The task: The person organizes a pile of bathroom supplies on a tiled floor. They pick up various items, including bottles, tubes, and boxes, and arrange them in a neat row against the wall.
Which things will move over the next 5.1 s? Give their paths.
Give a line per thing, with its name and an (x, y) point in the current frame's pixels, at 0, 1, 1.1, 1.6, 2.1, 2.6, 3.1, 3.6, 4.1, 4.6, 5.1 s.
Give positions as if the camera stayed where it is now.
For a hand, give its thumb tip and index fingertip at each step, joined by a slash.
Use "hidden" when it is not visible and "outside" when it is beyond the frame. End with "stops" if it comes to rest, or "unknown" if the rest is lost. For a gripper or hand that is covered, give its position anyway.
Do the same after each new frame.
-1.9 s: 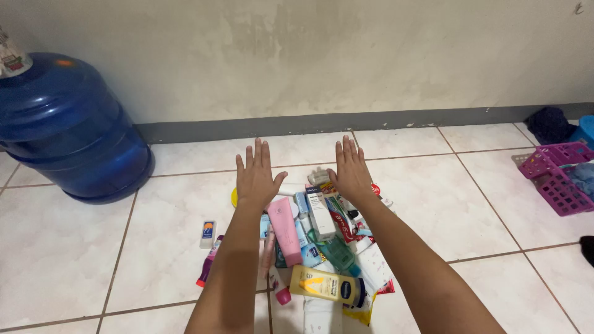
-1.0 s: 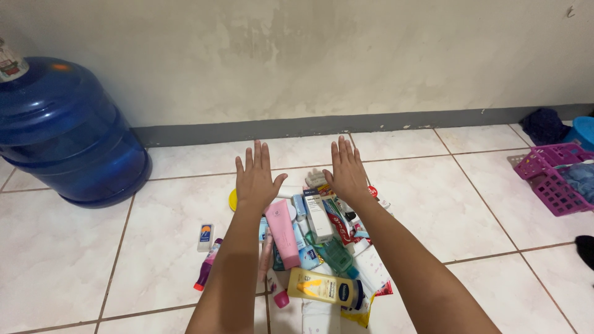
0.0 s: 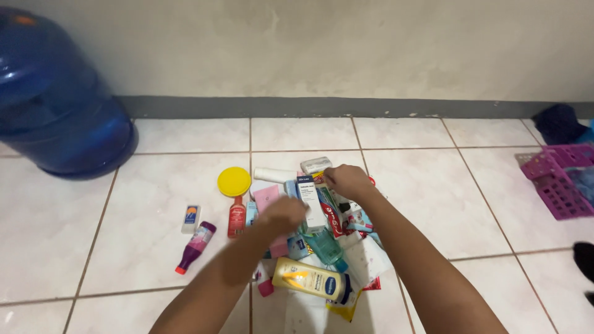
yellow Vaseline lotion bottle: (311, 280) (298, 179) (283, 165) (276, 132) (211, 127) (210, 106) (207, 97) (202, 94) stops
large pink tube: (270, 212) (270, 212) (270, 212) (270, 212) (270, 212) (270, 212) (270, 212) (270, 212) (280, 210) (274, 199) (281, 153)
left hand: (299, 215)/(300, 215) (311, 181)/(284, 157) (298, 159)/(267, 149) (266, 140)/(258, 137) (210, 137)/(206, 127) (207, 116)/(204, 106) (203, 108)/(198, 99) (205, 108)/(205, 102) (223, 138)/(225, 134) (242, 157)/(245, 153) (253, 166)/(264, 157)
right hand: (326, 178)/(329, 179) (329, 150)/(310, 163) (310, 150)/(289, 161) (287, 145)/(277, 142) (266, 183)/(268, 173) (259, 198)/(261, 182) (259, 198)/(262, 182) (258, 196)/(260, 181) (261, 214)/(276, 190) (256, 201)/(278, 173) (264, 146)/(302, 133)

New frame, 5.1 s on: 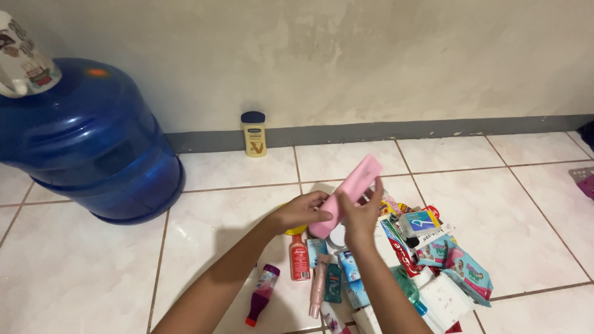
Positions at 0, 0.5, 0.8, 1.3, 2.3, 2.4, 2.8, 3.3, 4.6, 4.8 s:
large pink tube: (347, 195) (332, 168) (312, 167) (266, 159) (255, 140) stops
green bottle with blue cap: (407, 288) (407, 288) (407, 288) (407, 288) (407, 288) (407, 288) (407, 288) (407, 288) (372, 267) (373, 271)
white and navy skincare box: (383, 246) (383, 246) (383, 246) (383, 246) (383, 246) (383, 246) (383, 246) (383, 246) (362, 223) (365, 223)
left hand: (331, 216)/(336, 202) (317, 193)/(325, 184) (306, 195)/(310, 181) (261, 175)/(259, 161) (253, 152)/(249, 143) (254, 152)/(249, 142) (253, 156)/(248, 145) (303, 186)/(297, 174) (361, 236)/(347, 206) (359, 228)/(350, 211)
right hand: (339, 193)/(375, 176) (332, 208)/(332, 197) (308, 210)/(320, 188) (297, 232)/(291, 217) (296, 227)/(291, 212) (296, 226)/(291, 212) (296, 228)/(292, 214) (315, 232)/(310, 210) (373, 285)/(385, 253) (374, 292)/(385, 255)

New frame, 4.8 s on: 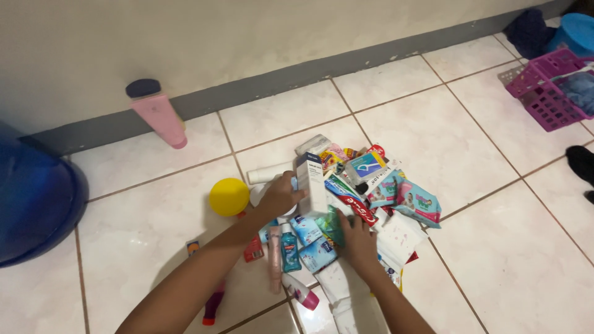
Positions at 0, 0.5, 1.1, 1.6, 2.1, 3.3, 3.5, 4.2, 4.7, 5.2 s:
green bottle with blue cap: (333, 226) (319, 219) (267, 169) (252, 159) (207, 137) (178, 102) (175, 101) (181, 96) stops
white and navy skincare box: (312, 185) (284, 178) (284, 178) (284, 178) (284, 178) (284, 178) (284, 178) (284, 178) (290, 172) (277, 162)
left hand: (306, 192)/(294, 175) (312, 214)/(316, 201) (269, 183)/(267, 172) (254, 187)/(251, 168) (213, 155)/(202, 137) (177, 157)/(168, 149) (175, 158)/(166, 150) (177, 159)/(170, 153) (214, 158)/(214, 152) (244, 161)/(248, 157)
right hand: (335, 250)/(339, 210) (332, 237)/(328, 208) (283, 194)/(281, 175) (260, 187)/(260, 170) (242, 185)/(245, 162) (192, 96)/(190, 85) (189, 96)/(187, 84) (266, 133)/(270, 122) (287, 190)/(313, 179) (278, 192)/(297, 163)

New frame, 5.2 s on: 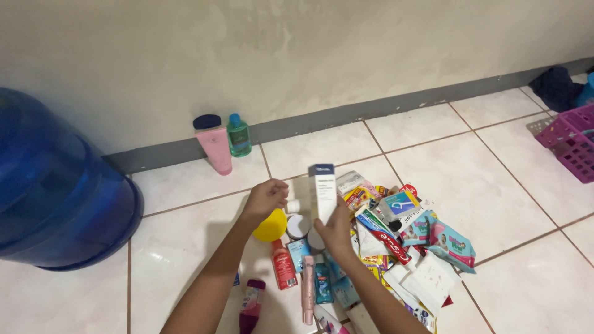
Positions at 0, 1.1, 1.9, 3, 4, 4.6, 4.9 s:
white and navy skincare box: (323, 193) (250, 162) (245, 135) (232, 136) stops
white tube: (297, 205) (297, 205) (297, 205) (309, 200) (289, 171) (259, 174) (265, 149)
left hand: (286, 190)/(288, 186) (257, 166)/(249, 140) (237, 139)/(241, 124) (262, 206)/(265, 193) (254, 182)/(253, 176) (257, 163)/(253, 153) (265, 137)/(266, 131)
right hand: (316, 222)/(335, 194) (305, 229)/(308, 214) (303, 229)/(309, 215) (302, 216)/(298, 200) (285, 186)/(294, 164) (301, 234)/(297, 214) (302, 234)/(297, 217)

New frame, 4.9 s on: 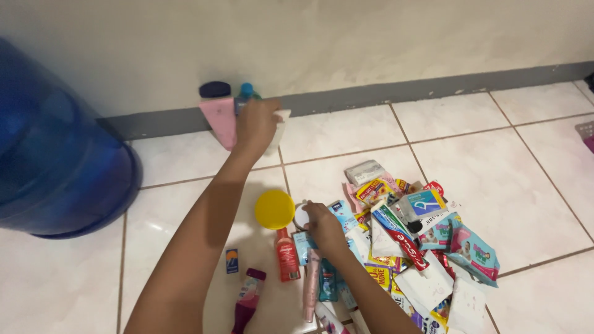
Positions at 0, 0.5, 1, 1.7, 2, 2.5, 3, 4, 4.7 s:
white tube: (277, 130) (278, 113) (275, 108) (275, 109) (274, 109) (274, 108) stops
purple bottle with red cap: (248, 301) (248, 301) (248, 301) (248, 301) (248, 301) (248, 301) (248, 301) (245, 300) (270, 231)
left hand: (278, 117)/(280, 110) (278, 96)/(279, 99) (273, 90)/(273, 93) (266, 90)/(268, 88) (266, 90)/(267, 92) (266, 87)/(267, 90) (267, 88)/(269, 82) (261, 220)/(262, 213) (247, 199)/(250, 195)
right hand: (308, 227)/(304, 208) (308, 225)/(306, 206) (310, 224)/(307, 204) (309, 225)/(306, 205) (309, 225)/(307, 204) (308, 226)/(306, 206) (310, 226)/(307, 206) (263, 283)/(248, 272) (263, 253)/(267, 226)

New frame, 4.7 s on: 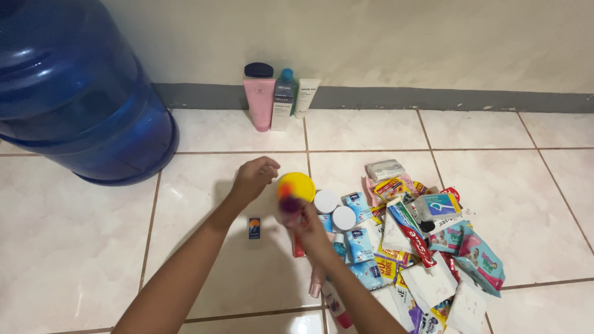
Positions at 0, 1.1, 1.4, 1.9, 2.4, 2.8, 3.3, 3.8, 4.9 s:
purple bottle with red cap: (291, 208) (255, 179) stops
round jar with yellow lid: (297, 187) (296, 189) (292, 185) (292, 125) (265, 127) (223, 119) (227, 111) (232, 111) (231, 107)
left hand: (278, 171)/(280, 169) (256, 180)/(257, 173) (264, 171)/(258, 163) (279, 133)/(271, 120) (244, 123)/(252, 128) (216, 121)/(222, 131) (221, 117)/(212, 115) (221, 116)/(214, 109) (219, 113)/(214, 109)
right hand: (286, 221)/(292, 199) (292, 209)/(314, 183) (283, 203)/(302, 165) (278, 139)/(310, 102) (311, 137)/(307, 138) (309, 183)/(307, 180) stops

